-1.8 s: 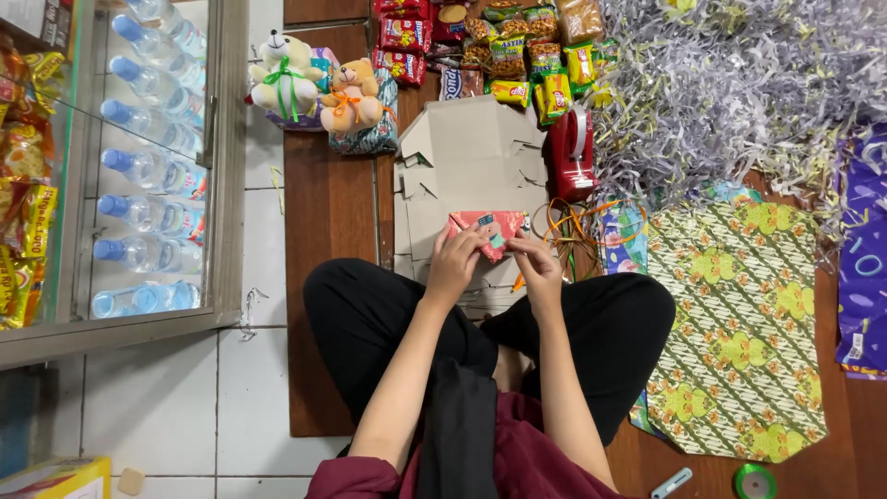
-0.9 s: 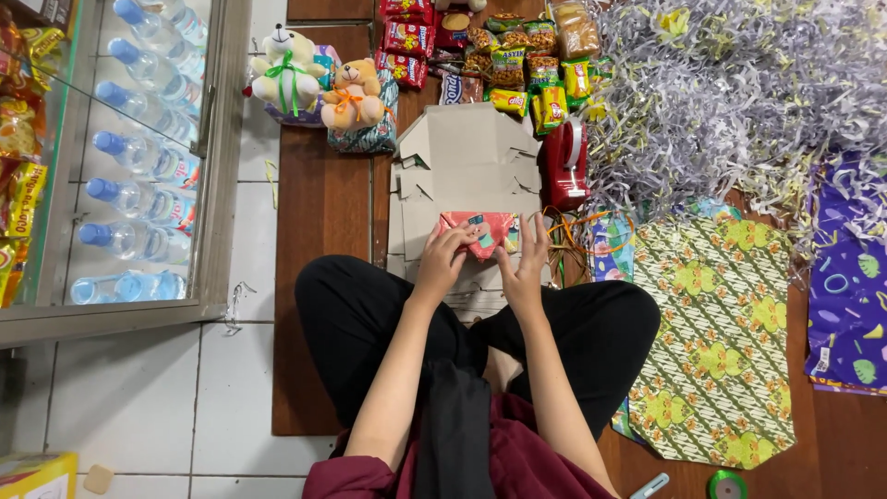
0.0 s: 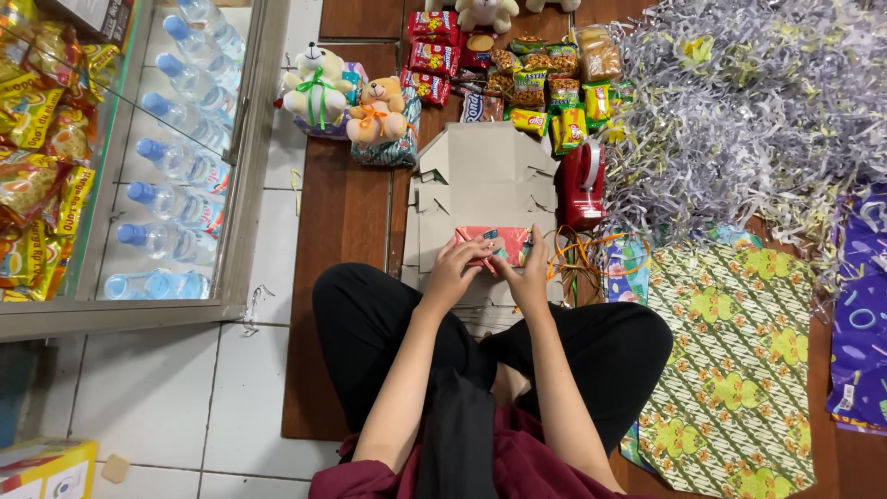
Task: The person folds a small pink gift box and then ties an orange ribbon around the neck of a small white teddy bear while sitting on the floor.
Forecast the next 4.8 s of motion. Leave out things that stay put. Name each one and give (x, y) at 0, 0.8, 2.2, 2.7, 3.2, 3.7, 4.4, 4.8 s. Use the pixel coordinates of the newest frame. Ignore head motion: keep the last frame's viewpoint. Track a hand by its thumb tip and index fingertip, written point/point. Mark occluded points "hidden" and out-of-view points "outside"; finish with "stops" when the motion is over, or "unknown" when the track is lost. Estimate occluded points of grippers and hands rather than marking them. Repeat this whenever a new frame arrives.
right hand: (492, 260)/(535, 226) (492, 264)/(535, 230) (501, 263)/(502, 260) (497, 268)/(502, 262) (498, 272)/(504, 267) (495, 275)/(502, 270) (500, 275)/(507, 271) (509, 274)/(510, 268)

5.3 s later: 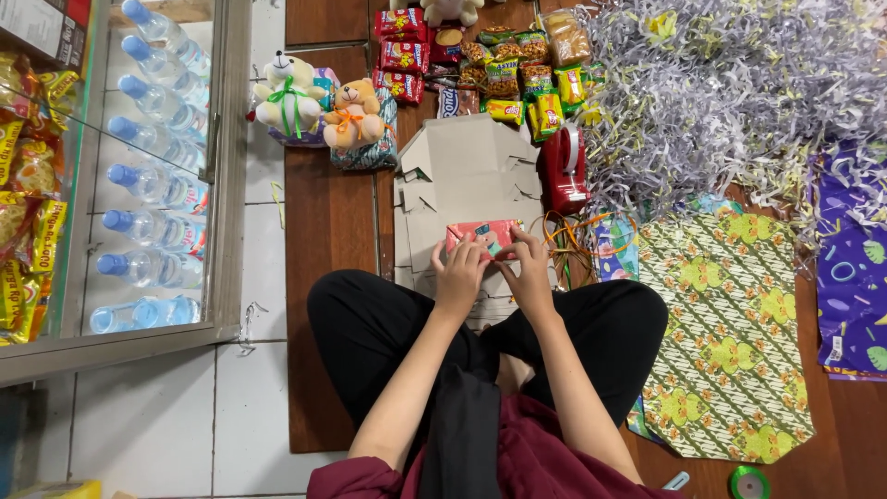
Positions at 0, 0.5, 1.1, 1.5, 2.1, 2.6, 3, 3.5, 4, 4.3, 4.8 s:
left hand: (491, 260)/(481, 255) (476, 259)/(479, 245) (473, 261)/(468, 235) (467, 274)/(462, 242) (469, 277)/(465, 251) (469, 278)/(466, 253) (469, 288)/(466, 255) (462, 303)/(467, 261) (455, 312)/(469, 264) (451, 300)/(465, 259) (453, 300)/(463, 264)
right hand: (495, 263)/(501, 257) (489, 259)/(487, 244) (490, 244)/(488, 240) (489, 262)/(486, 254) (510, 254)/(522, 232) (501, 250)/(516, 228) (495, 258)/(493, 236) (491, 275)/(489, 251) (494, 288)/(491, 255) (493, 284)/(490, 254) (513, 285)/(508, 273)

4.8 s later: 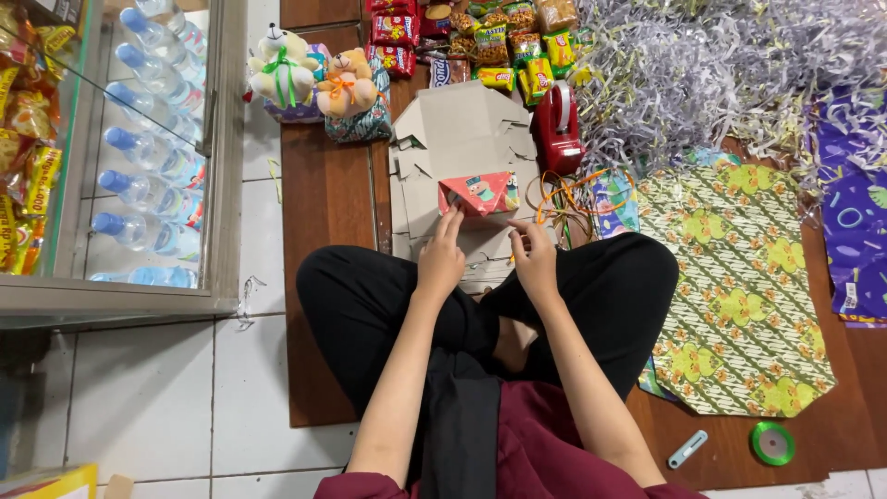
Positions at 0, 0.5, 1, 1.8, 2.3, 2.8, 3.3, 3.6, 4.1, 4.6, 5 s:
left hand: (454, 253)/(462, 216) (465, 217)/(453, 190) (476, 204)/(455, 195) (478, 225)/(467, 218) (479, 234)/(474, 225) (467, 203)/(460, 192) (491, 193)/(485, 166) (487, 208)/(491, 179) (470, 214)/(486, 195) stops
right hand: (514, 233)/(508, 221) (493, 192)/(499, 166) (489, 210)/(485, 196) (492, 218)/(504, 202) (492, 223)/(503, 215) (491, 201)/(502, 194) (492, 201)/(500, 188) (504, 209)/(506, 195) (513, 223)/(509, 210) (484, 215)/(483, 226) (486, 216)/(485, 228)

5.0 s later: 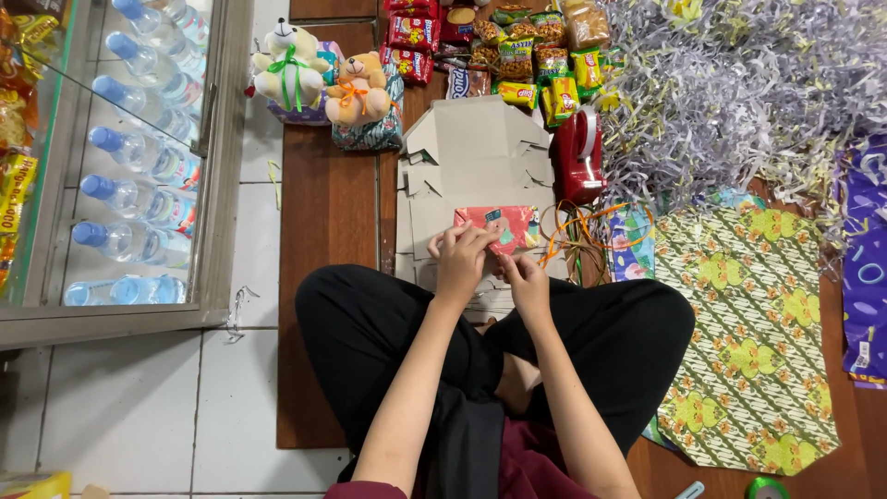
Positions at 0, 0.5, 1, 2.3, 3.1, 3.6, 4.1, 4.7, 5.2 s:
left hand: (482, 250)/(499, 237) (480, 251)/(496, 234) (481, 259)/(489, 232) (492, 267)/(492, 242) (487, 268)/(491, 242) (483, 239)/(485, 223) (509, 223)/(513, 214) (509, 225)/(515, 217) (505, 228)/(504, 230)
right hand: (498, 254)/(497, 265) (500, 250)/(505, 241) (497, 248)/(501, 233) (505, 251)/(509, 248) (501, 243)/(511, 220) (504, 237)/(514, 217) (529, 221)/(524, 211) (520, 225)/(515, 211) (518, 224)/(514, 223)

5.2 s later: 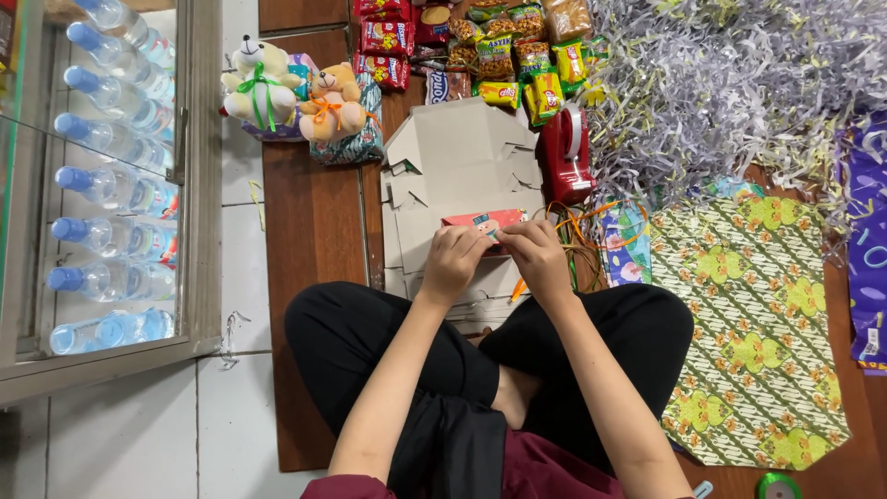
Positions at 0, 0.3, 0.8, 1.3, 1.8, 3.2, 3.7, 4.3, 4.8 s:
piece of clear tape: hidden hidden hidden hidden hidden (577, 208) (595, 196) (580, 218) (495, 268)
left hand: (491, 240)/(489, 242) (485, 250)/(487, 249) (479, 257)/(483, 252) (481, 257)/(483, 257) (477, 259)/(481, 257) (468, 267)/(479, 256) (469, 272)/(483, 255) (467, 270)/(485, 251) (476, 253)/(486, 242)
right hand: (503, 236)/(499, 236) (501, 252)/(495, 248) (501, 252)/(494, 252) (502, 252)/(497, 252) (592, 192)/(595, 183) (582, 211)/(582, 211) (586, 204)/(591, 211) (582, 224)/(585, 219) (497, 272)/(495, 269)

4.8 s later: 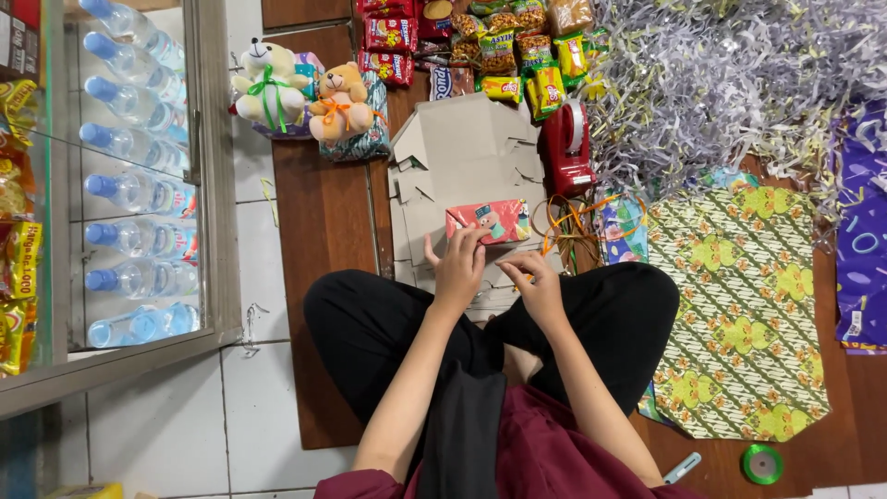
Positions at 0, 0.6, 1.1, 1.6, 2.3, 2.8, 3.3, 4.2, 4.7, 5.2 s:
piece of clear tape: (499, 262) (513, 266) (510, 269) (518, 267) (505, 277) (499, 281) hidden hidden hidden hidden
left hand: (481, 247)/(490, 237) (510, 253)/(509, 247) (511, 263)/(497, 264) (522, 273)/(501, 270) (500, 278)/(492, 274) (485, 276)/(479, 273) (460, 252)/(457, 237) (473, 271)/(475, 238) (468, 273)/(476, 244) (466, 276)/(477, 244)
right hand: (501, 265)/(499, 263) (516, 274)/(511, 280) (514, 277)/(510, 279) (523, 272)/(523, 259) (509, 283)/(512, 279) (510, 285)/(508, 284) (559, 269)/(562, 247) (510, 246)/(535, 201) (504, 248)/(514, 216) (501, 244)/(500, 210)

